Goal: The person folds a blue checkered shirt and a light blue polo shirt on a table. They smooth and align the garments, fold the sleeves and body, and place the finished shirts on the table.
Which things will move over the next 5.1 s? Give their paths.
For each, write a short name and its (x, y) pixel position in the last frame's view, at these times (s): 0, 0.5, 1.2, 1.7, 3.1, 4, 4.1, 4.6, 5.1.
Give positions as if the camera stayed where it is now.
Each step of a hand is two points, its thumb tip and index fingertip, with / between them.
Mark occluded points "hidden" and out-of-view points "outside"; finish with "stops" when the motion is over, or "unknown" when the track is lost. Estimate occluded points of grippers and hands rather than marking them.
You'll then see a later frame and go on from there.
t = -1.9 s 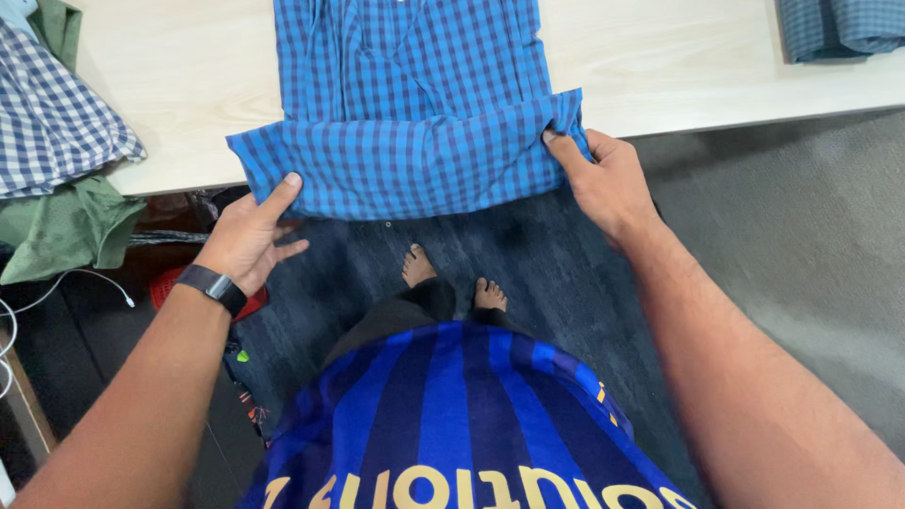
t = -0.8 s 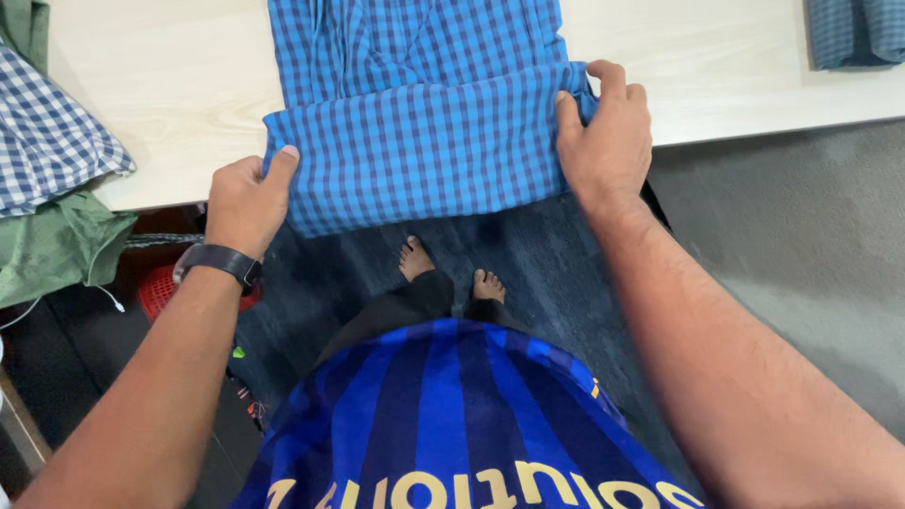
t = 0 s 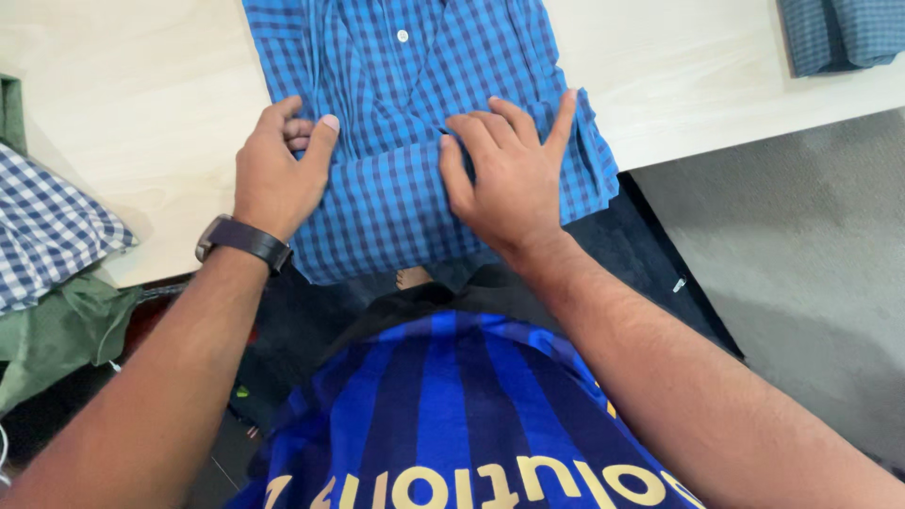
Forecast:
blue checkered shirt: (417, 127) (412, 112) (405, 93) (396, 100) (406, 101) (407, 166) (403, 171) (385, 173) (358, 151)
left hand: (332, 120)/(293, 100) (305, 57)/(336, 54) (275, 19)/outside (338, 86)/(297, 22) (327, 143)/(303, 99) (350, 268)/(305, 210) (365, 288)/(321, 226) (369, 269)/(323, 211) (415, 233)/(419, 179)
right hand: (449, 145)/(453, 125) (395, 165)/(421, 118) (389, 147)/(396, 129) (356, 196)/(350, 142) (364, 217)/(349, 147) (465, 278)/(475, 199) (456, 299)/(466, 216) (459, 91)/(498, 40) (372, 49)/(398, 70)

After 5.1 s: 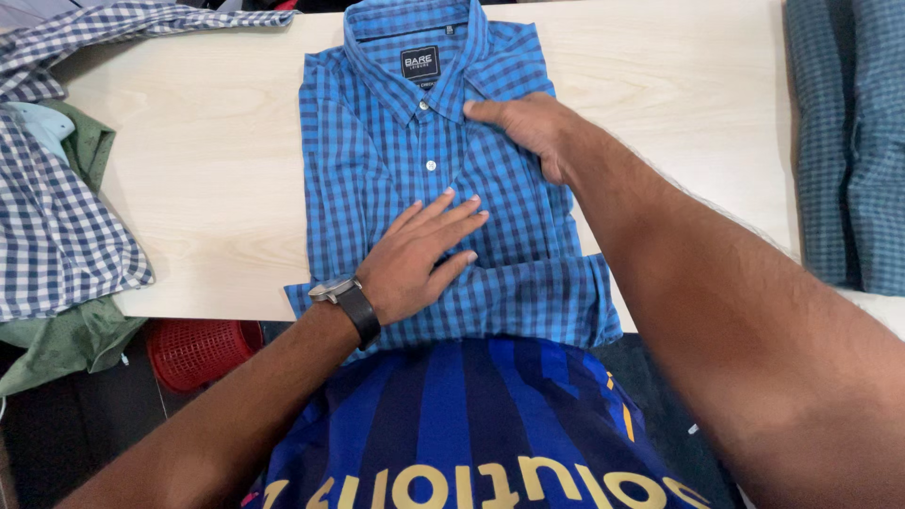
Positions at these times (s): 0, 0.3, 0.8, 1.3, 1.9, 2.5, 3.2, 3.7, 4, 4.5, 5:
blue checkered shirt: (438, 184) (439, 187) (433, 182) (429, 175) (418, 180) (448, 210) (462, 220) (444, 193) (436, 148) (453, 155) (465, 157)
left hand: (471, 260)/(484, 216) (474, 269)/(489, 224) (469, 259)/(475, 225) (466, 253)/(474, 216) (472, 256)/(472, 207) (432, 279)/(401, 219) (378, 270)/(348, 293) (354, 212)/(329, 238) (336, 156)/(312, 173) (358, 225)/(354, 224) (355, 230)/(356, 233)
right hand: (470, 109)/(484, 131) (492, 80)/(475, 100) (477, 90)/(500, 50) (464, 69)/(463, 73) (449, 164)/(451, 111) (468, 224)/(480, 159) (558, 235)/(586, 243) (536, 174)/(557, 179) (526, 111)/(563, 89) (560, 193)/(638, 158) (562, 196)/(639, 142)

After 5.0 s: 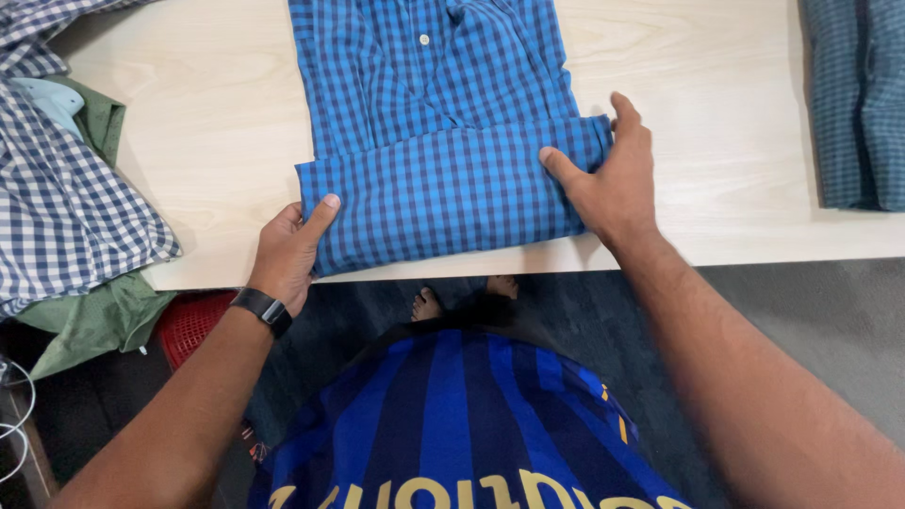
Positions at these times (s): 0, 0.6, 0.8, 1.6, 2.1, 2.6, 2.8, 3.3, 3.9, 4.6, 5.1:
blue checkered shirt: (441, 120) (457, 131) (464, 140) (480, 171) (471, 178) (466, 181) (464, 187) (458, 186) (459, 170) (468, 176) (452, 172)
left hand: (332, 202)/(335, 207) (354, 225)/(340, 195) (347, 205)/(310, 168) (324, 184)/(391, 224) (415, 276)/(392, 241) (399, 289)/(388, 268) (386, 320)/(394, 311) (331, 201)/(337, 191) (346, 166)/(278, 146) (340, 148)/(353, 152) (351, 174)/(351, 166)
right hand: (543, 156)/(619, 95) (584, 181)/(591, 159) (584, 208)/(585, 197) (606, 255)/(627, 226) (561, 256)/(598, 186) (577, 282)/(583, 259) (588, 279)/(582, 254) (579, 178)/(567, 163) (560, 138)/(617, 103) (556, 136)/(598, 122) (528, 175)/(535, 164)

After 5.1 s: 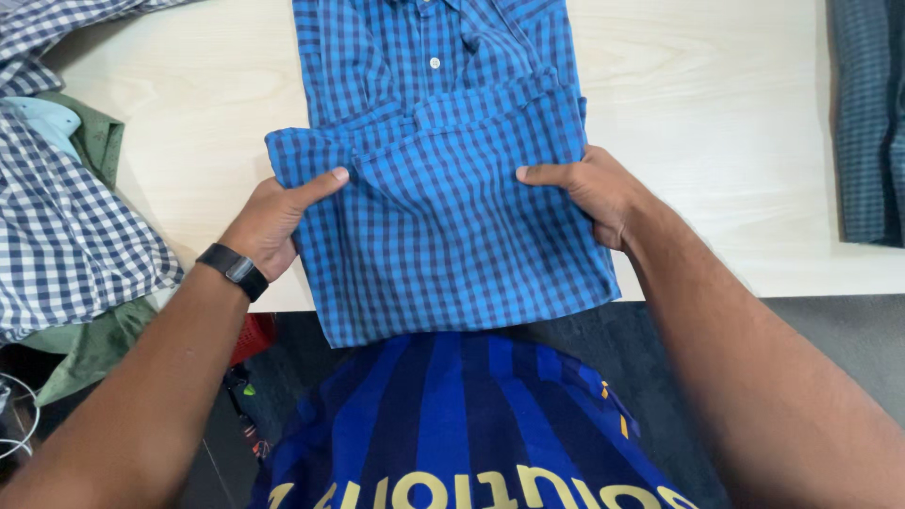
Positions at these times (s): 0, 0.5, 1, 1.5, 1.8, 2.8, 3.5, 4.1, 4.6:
blue checkered shirt: (445, 173) (441, 175) (451, 169) (445, 165) (432, 167) (417, 116) (418, 134) (457, 186) (472, 181)
left hand: (341, 176)/(342, 167) (330, 161)/(349, 160) (379, 176)/(353, 142) (368, 174)/(368, 156) (303, 156)/(303, 116) (307, 163)/(305, 201) (305, 238)/(317, 256) (347, 307)/(336, 327) (427, 230)/(405, 175)
right hand: (524, 175)/(531, 163) (535, 158)/(528, 157) (540, 158)/(531, 150) (536, 153)/(528, 142) (550, 141)/(531, 123) (517, 183)/(544, 186) (528, 219)/(529, 234) (582, 273)/(603, 294) (458, 244)/(466, 184)

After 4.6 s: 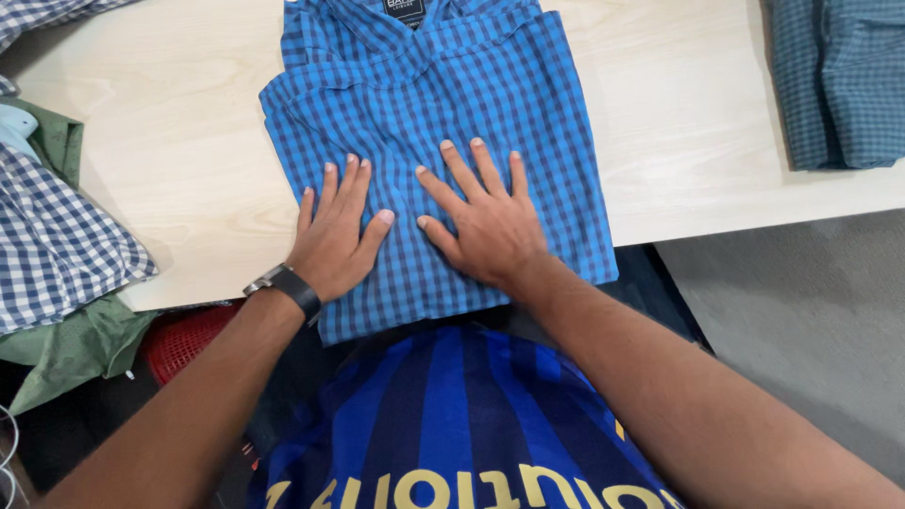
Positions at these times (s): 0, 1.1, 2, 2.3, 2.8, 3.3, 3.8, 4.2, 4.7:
blue checkered shirt: (431, 163) (420, 162) (419, 169) (431, 173) (444, 180) (449, 181) (461, 196) (458, 171) (437, 149)
left hand: (391, 215)/(364, 162) (272, 98)/(262, 77) (387, 155)/(306, 64) (367, 150)/(271, 101) (333, 256)/(287, 234) (363, 276)/(369, 296) (369, 306)/(375, 297) (293, 246)/(335, 218) (306, 192)/(315, 198)
right hand: (422, 226)/(425, 165) (545, 54)/(574, 35) (418, 139)/(429, 76) (471, 125)/(488, 68) (557, 206)/(606, 163) (567, 237)/(616, 236) (585, 291)/(580, 270) (635, 226)/(597, 200) (592, 147)/(576, 139)

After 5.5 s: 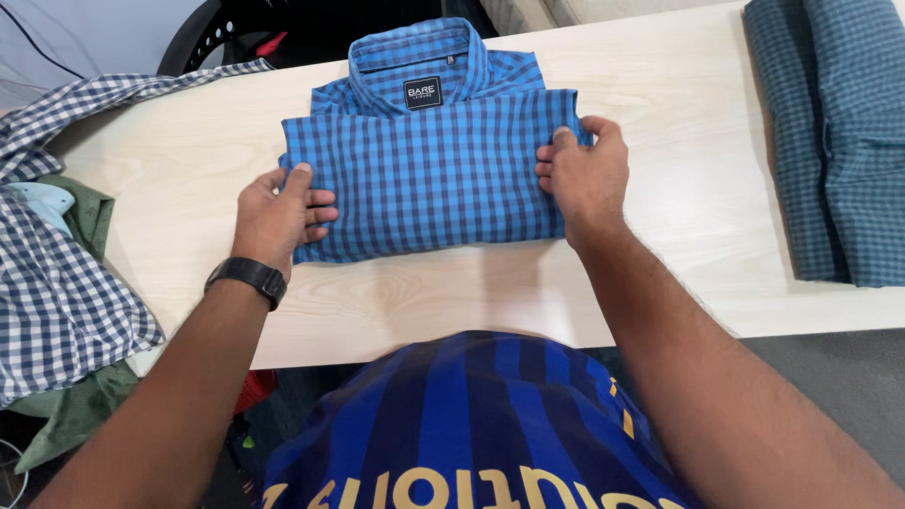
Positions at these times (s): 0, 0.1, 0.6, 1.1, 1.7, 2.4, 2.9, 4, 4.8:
blue checkered shirt: (430, 156) (422, 152) (414, 146) (428, 145) (425, 165) (455, 204) (455, 209) (450, 212) (444, 210)
left hand: (306, 166)/(297, 170) (301, 160)/(273, 147) (385, 181)/(363, 133) (403, 176)/(379, 127) (393, 198)/(375, 147) (439, 249)/(451, 203) (471, 331)/(453, 219) (340, 283)/(329, 242) (303, 186)/(308, 205)
right hand: (557, 126)/(568, 122) (543, 112)/(570, 90) (396, 187)/(399, 125) (470, 120)/(501, 63) (530, 162)/(575, 156) (557, 238)/(591, 232) (562, 240)/(581, 229) (488, 270)/(473, 225) (572, 203)/(595, 181)

